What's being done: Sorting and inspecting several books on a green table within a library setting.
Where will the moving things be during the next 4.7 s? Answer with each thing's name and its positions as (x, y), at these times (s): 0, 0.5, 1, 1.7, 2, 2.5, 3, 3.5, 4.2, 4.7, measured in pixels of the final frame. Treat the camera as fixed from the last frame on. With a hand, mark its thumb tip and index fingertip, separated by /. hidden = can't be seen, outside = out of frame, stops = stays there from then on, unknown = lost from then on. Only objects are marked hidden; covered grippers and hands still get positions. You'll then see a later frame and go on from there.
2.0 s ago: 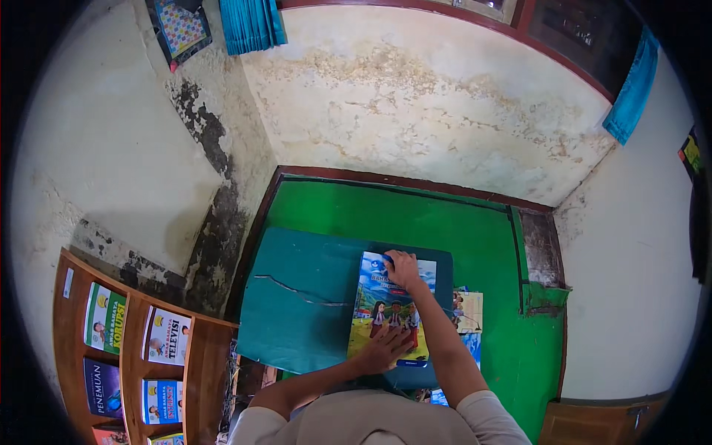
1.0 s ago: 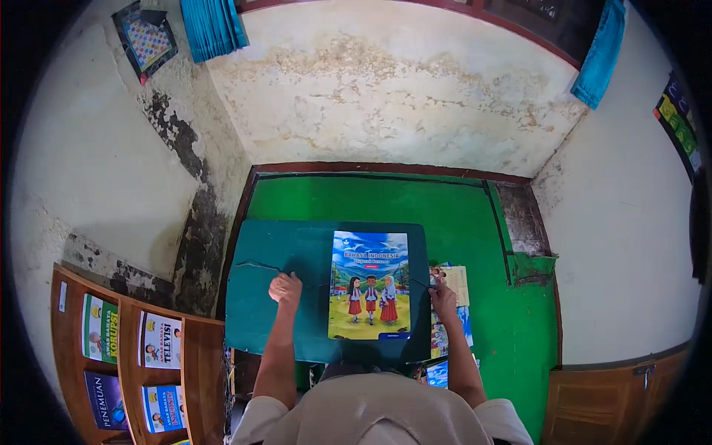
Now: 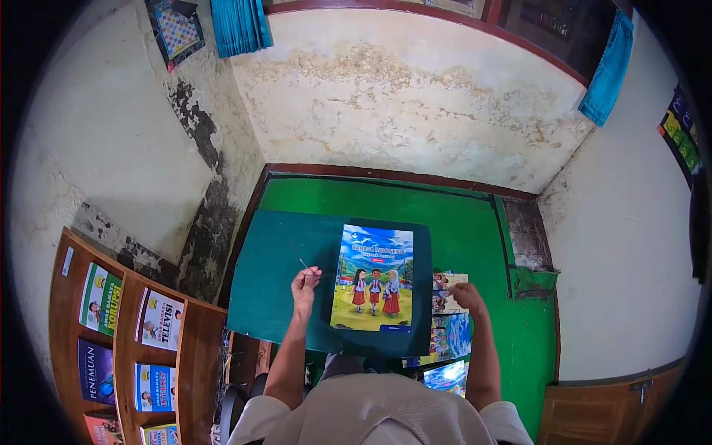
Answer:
thin dark tying string: (319, 275) (346, 264) (341, 268) (326, 276) (323, 272) (326, 268) (323, 278) (336, 269) stops
left hand: (312, 274)/(315, 272) (352, 264)/(355, 265) (342, 275)/(346, 277) (309, 270)/(314, 271) (320, 273)/(325, 272) (328, 274)/(332, 272) (336, 274)/(340, 273) stops
right hand: (451, 289)/(454, 296) (427, 262)/(423, 268) (400, 276)/(401, 280) (483, 266)/(480, 271) (484, 253)/(478, 250) (333, 268)/(332, 269) (323, 268)/(322, 267) (349, 265)/(352, 264) (344, 268)/(346, 264) (342, 268)/(345, 264)

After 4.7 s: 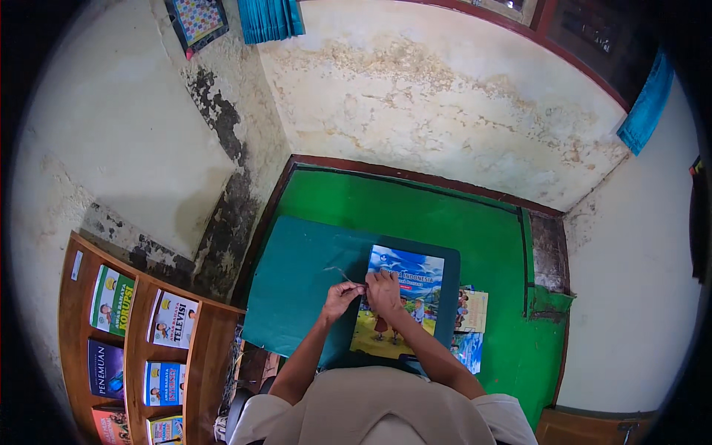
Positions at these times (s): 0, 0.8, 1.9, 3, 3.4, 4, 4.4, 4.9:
thin dark tying string: (362, 286) (360, 293) (360, 298) (373, 298) (373, 296) (372, 299) (372, 297) (365, 295)
right hand: (367, 286)/(371, 283) (369, 288)/(371, 288) (372, 301)/(371, 301) (382, 312)/(380, 308) (377, 314)/(376, 305) (375, 316)/(374, 304) (374, 318)/(373, 304) (372, 297)/(371, 295)

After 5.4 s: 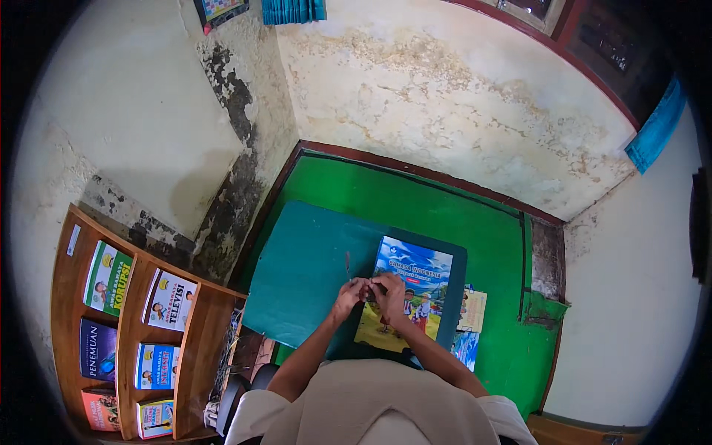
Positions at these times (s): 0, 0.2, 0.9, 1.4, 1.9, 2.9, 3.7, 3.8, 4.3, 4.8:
thin dark tying string: (368, 286) (365, 283) (368, 276) (364, 278) (373, 277) (370, 271) (372, 281) stops
left hand: (360, 281)/(369, 284) (352, 279)/(365, 282) (347, 275)/(343, 278) (358, 283)/(361, 282) (362, 277)/(367, 277) (369, 280)/(370, 279) (366, 282)/(369, 281) (366, 283)/(369, 280) (369, 285)/(370, 281) (359, 284)/(358, 282)

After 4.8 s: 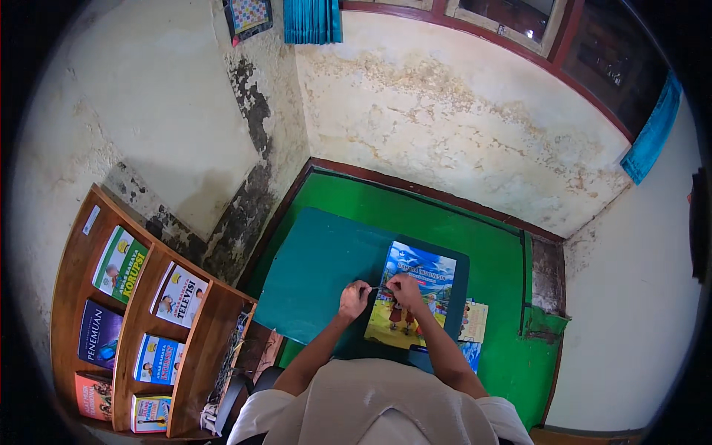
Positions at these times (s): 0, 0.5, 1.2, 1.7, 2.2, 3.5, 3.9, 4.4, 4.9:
left hand: (368, 289)/(366, 287) (365, 290)/(363, 287) (380, 289)/(380, 285) stops
right hand: (389, 285)/(389, 285) (395, 284)/(394, 284) (406, 280)/(405, 277) (391, 287)/(390, 286) (391, 294)/(391, 288) (384, 290)/(384, 284) (386, 292)/(385, 287) (386, 292)/(384, 286) (401, 296)/(399, 284)

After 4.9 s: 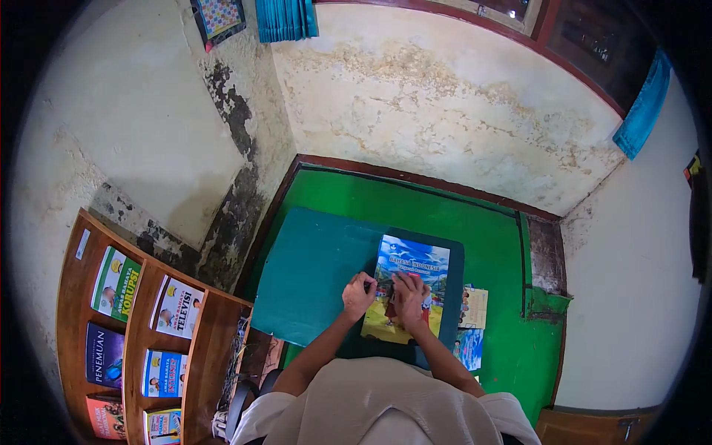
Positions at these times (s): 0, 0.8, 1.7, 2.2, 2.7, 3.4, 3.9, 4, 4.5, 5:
stack of Bahasa Indonesia textbooks: (406, 290) (406, 288) (397, 280) (348, 258) (317, 242) (311, 235) stops
thin dark tying string: (379, 284) (375, 283) (363, 276) (317, 253) (288, 235) (282, 231) stops
left hand: (373, 285)/(370, 282) (369, 303)/(363, 296) (360, 300)/(358, 296) (314, 275)/(312, 269) (285, 257)/(284, 251) (279, 259)/(275, 251) (275, 270)/(269, 263) (275, 270)/(269, 264) stops
right hand: (397, 290)/(393, 278) (437, 300)/(446, 284) (429, 294)/(434, 272) (382, 273)/(384, 251) (350, 256)/(351, 233) (340, 258)/(346, 235) (330, 293)/(328, 270) (330, 294)/(328, 270) (329, 291)/(327, 267) (330, 285)/(327, 263)

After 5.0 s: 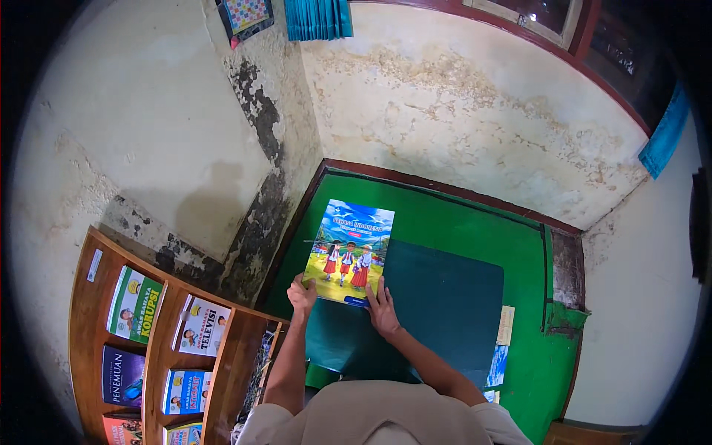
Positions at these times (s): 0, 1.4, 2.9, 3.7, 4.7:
stack of Bahasa Indonesia textbooks: (349, 251) (346, 251) (358, 249) (351, 253) (371, 261)
thin dark tying string: (316, 243) (314, 240) (332, 240) (319, 243) (343, 252)
left hand: (310, 283)/(303, 275) (340, 303)/(342, 300) (338, 299)/(339, 299) (305, 279)/(301, 275) (432, 360)/(444, 348)
right hand: (368, 306)/(368, 284) (357, 216)/(363, 209) (373, 291)/(382, 273) (369, 301)/(376, 287) (434, 353)/(445, 340)

